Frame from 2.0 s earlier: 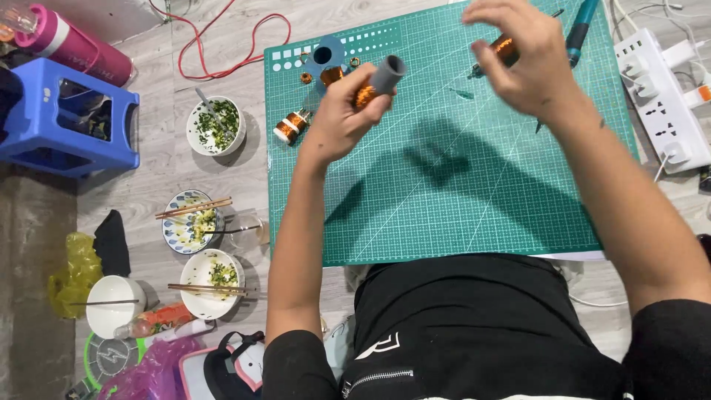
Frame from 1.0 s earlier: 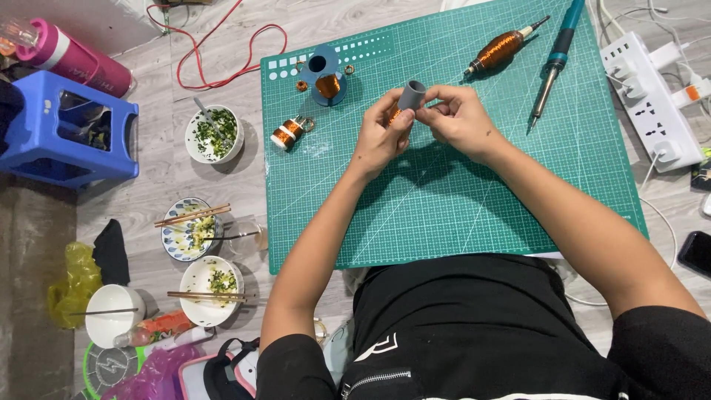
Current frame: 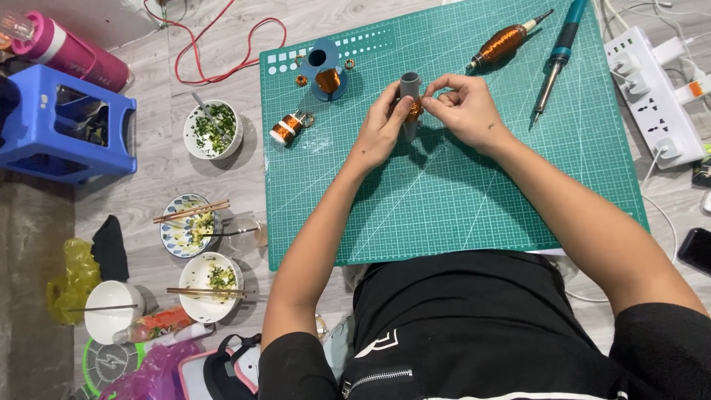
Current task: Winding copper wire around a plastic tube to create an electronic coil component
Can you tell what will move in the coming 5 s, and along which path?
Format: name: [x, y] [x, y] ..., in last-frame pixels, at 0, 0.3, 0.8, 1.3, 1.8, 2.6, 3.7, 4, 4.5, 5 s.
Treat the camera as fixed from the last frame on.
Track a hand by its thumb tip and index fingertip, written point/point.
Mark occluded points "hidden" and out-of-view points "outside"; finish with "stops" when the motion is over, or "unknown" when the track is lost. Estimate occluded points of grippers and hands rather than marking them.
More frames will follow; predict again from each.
gray plastic tube with copper winding: [410, 107] [411, 113] [428, 134] [432, 136] [437, 102] [439, 112] [416, 98] [439, 135] [426, 97] [430, 111]
left hand: [410, 97]/[418, 82] [417, 104]/[421, 89] [413, 135]/[417, 114] [404, 149]/[413, 126] [421, 121]/[412, 98] [418, 125]/[421, 104] [402, 114]/[400, 95] [420, 143]/[423, 126] [409, 113]/[409, 95] [411, 125]/[418, 107]
right hand: [427, 101]/[424, 96] [431, 104]/[426, 100] [434, 116]/[427, 114] [434, 116]/[426, 111] [442, 116]/[431, 112] [441, 115]/[429, 119] [428, 137]/[418, 136] [445, 102]/[436, 103] [434, 130]/[429, 126] [433, 120]/[433, 119]

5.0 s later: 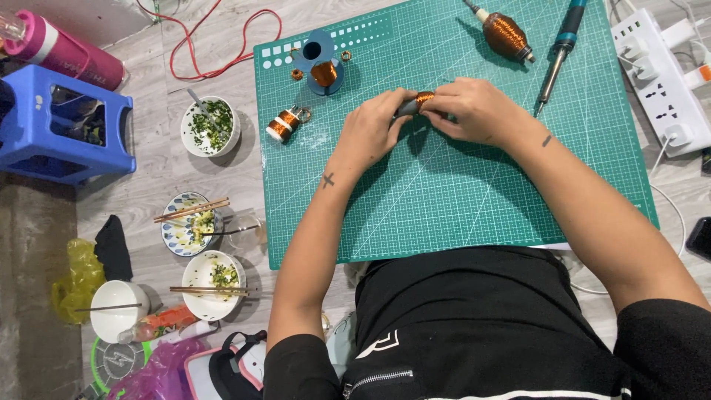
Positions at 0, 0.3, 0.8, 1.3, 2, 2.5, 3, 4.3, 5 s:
gray plastic tube with copper winding: [424, 101] [432, 114] [446, 115] [400, 76] [403, 88] [417, 102] [443, 120] [439, 107] [419, 99]
left hand: [406, 116]/[412, 97] [412, 124]/[417, 106] [424, 128]/[440, 98] [386, 98]/[385, 71] [389, 103]/[393, 75] [402, 114]/[407, 90] [421, 132]/[430, 105] [422, 122]/[425, 93] [408, 88]/[416, 59]
right hand: [429, 111]/[428, 110] [436, 103]/[433, 100] [446, 101]/[438, 97] [421, 117]/[416, 116] [417, 124]/[406, 130] [431, 107]/[420, 104] [443, 91]/[428, 90] [438, 92]/[433, 90] [428, 85]/[430, 71]

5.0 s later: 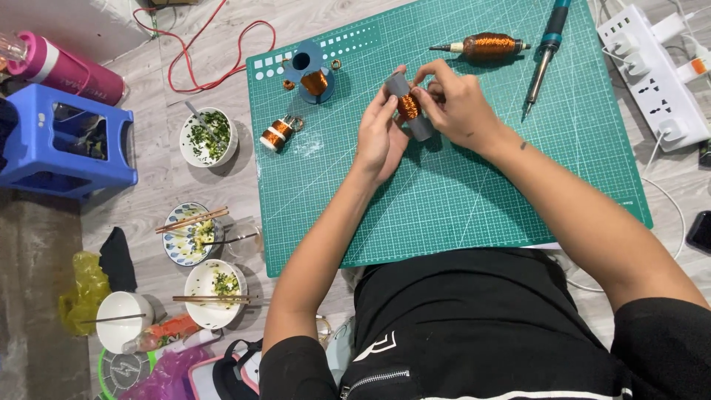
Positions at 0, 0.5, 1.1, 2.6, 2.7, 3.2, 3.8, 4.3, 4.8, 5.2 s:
gray plastic tube with copper winding: [408, 107] [395, 107] [387, 96] [316, 80] [276, 73] [249, 80] [244, 81] [231, 83] [220, 81] [219, 75]
spindle of copper wire: [490, 47] [490, 47] [490, 47] [486, 41] [485, 43] [474, 35] [472, 28] [488, 21] [479, 43] [467, 62]
left hand: [397, 96]/[405, 68] [411, 99]/[401, 64] [399, 95]/[400, 85] [330, 66]/[326, 66] [289, 59]/[287, 64] [257, 67]/[266, 78] [253, 69]/[261, 68] [239, 71]/[249, 77] [226, 66]/[240, 73] [227, 62]/[235, 60]
right hand: [416, 93]/[417, 79] [413, 101]/[414, 89] [451, 75]/[444, 63] [515, 47]/[500, 21] [514, 48]/[500, 25] [496, 59]/[475, 33] [473, 57]/[473, 47] [483, 46]/[473, 48] [464, 59]/[457, 56] [487, 78]/[484, 99]

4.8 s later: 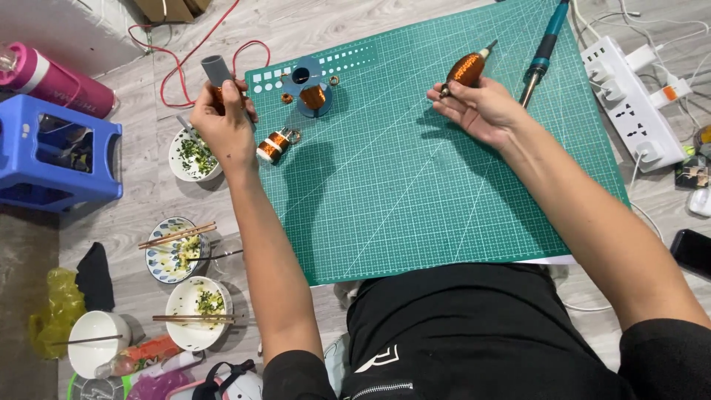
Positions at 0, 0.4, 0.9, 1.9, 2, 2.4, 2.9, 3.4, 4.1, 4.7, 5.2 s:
gray plastic tube with copper winding: [222, 93] [222, 87] [204, 93] [209, 136] [226, 131] [349, 122] [403, 150] [388, 119] [400, 152] [393, 145] [393, 147]
spindle of copper wire: [467, 70] [456, 86] [447, 93] [476, 63] stops
left hand: [229, 79]/[241, 87] [231, 76]/[238, 74] [211, 82]/[220, 78] [217, 133]/[230, 110] [238, 128]/[248, 105] [376, 133]/[379, 100] [405, 164]/[408, 132] [391, 126]/[386, 108] [398, 159]/[397, 140] [391, 146]/[389, 130] [393, 152]/[393, 131]
right hand: [453, 84]/[446, 81] [474, 101]/[471, 120] [493, 98]/[482, 90] [509, 68]/[504, 46] [506, 68]/[496, 33] [425, 136]/[411, 101] [419, 143]/[419, 138] [417, 141]/[418, 141] [410, 145]/[412, 148] stops

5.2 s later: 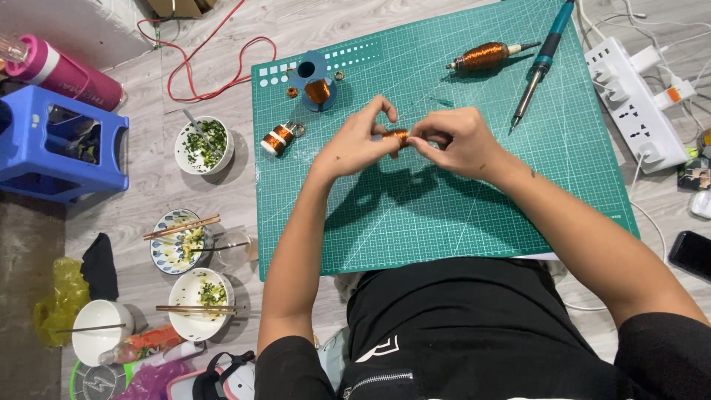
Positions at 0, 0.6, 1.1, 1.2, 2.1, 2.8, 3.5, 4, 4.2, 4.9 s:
gray plastic tube with copper winding: [397, 138] [394, 131] [398, 157] [392, 145] [338, 81] [360, 100] [364, 100] [356, 93] [343, 86] [348, 93]
left hand: [397, 143]/[397, 122] [406, 139]/[402, 120] [406, 164]/[408, 138] [406, 155]/[401, 142] [356, 74]/[357, 86] [381, 99]/[382, 101] [383, 99]/[385, 102] [373, 90]/[382, 85] [352, 86]/[366, 90] [351, 87]/[366, 101]
right hand: [413, 135]/[412, 137] [411, 133]/[415, 137] [414, 137]/[414, 139] [412, 138]/[412, 140] [401, 202]/[374, 156] [367, 368]/[361, 351] [369, 352]/[369, 338] [359, 364]/[364, 352] [424, 109]/[417, 118] [410, 109]/[407, 97]

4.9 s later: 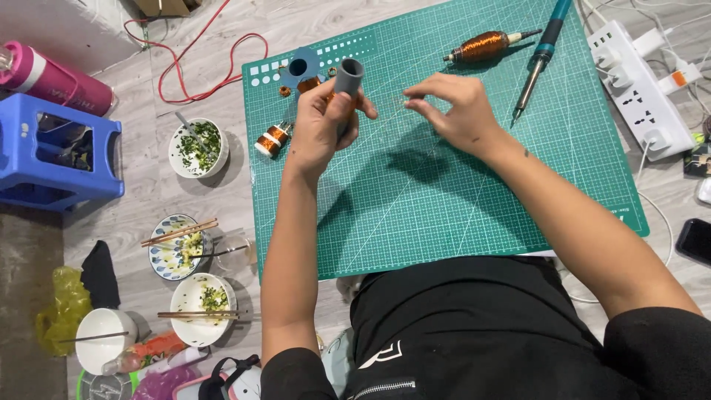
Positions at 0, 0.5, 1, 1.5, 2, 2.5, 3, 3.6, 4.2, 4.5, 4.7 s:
gray plastic tube with copper winding: [343, 94] [295, 85] [215, 81] [114, 134] [106, 122] [235, 82] [346, 92] [396, 160] [369, 97] [374, 121] [383, 143]
left hand: [346, 90]/[362, 102] [272, 75]/[303, 75] [191, 78]/[212, 61] [86, 138]/[112, 126] [74, 135]/[94, 108] [238, 83]/[266, 76] [370, 94]/[373, 88] [384, 158]/[394, 149] [361, 102]/[357, 87] [363, 123]/[367, 108] [378, 148]/[379, 128]
right hand: [409, 107]/[405, 95] [434, 69]/[422, 73] [509, 20]/[492, 24] outside [536, 1]/[525, 11] [481, 91]/[475, 68] [390, 124]/[396, 121] [406, 119]/[404, 123] [396, 120]/[395, 121] [396, 123]/[395, 123] [397, 127]/[397, 125]

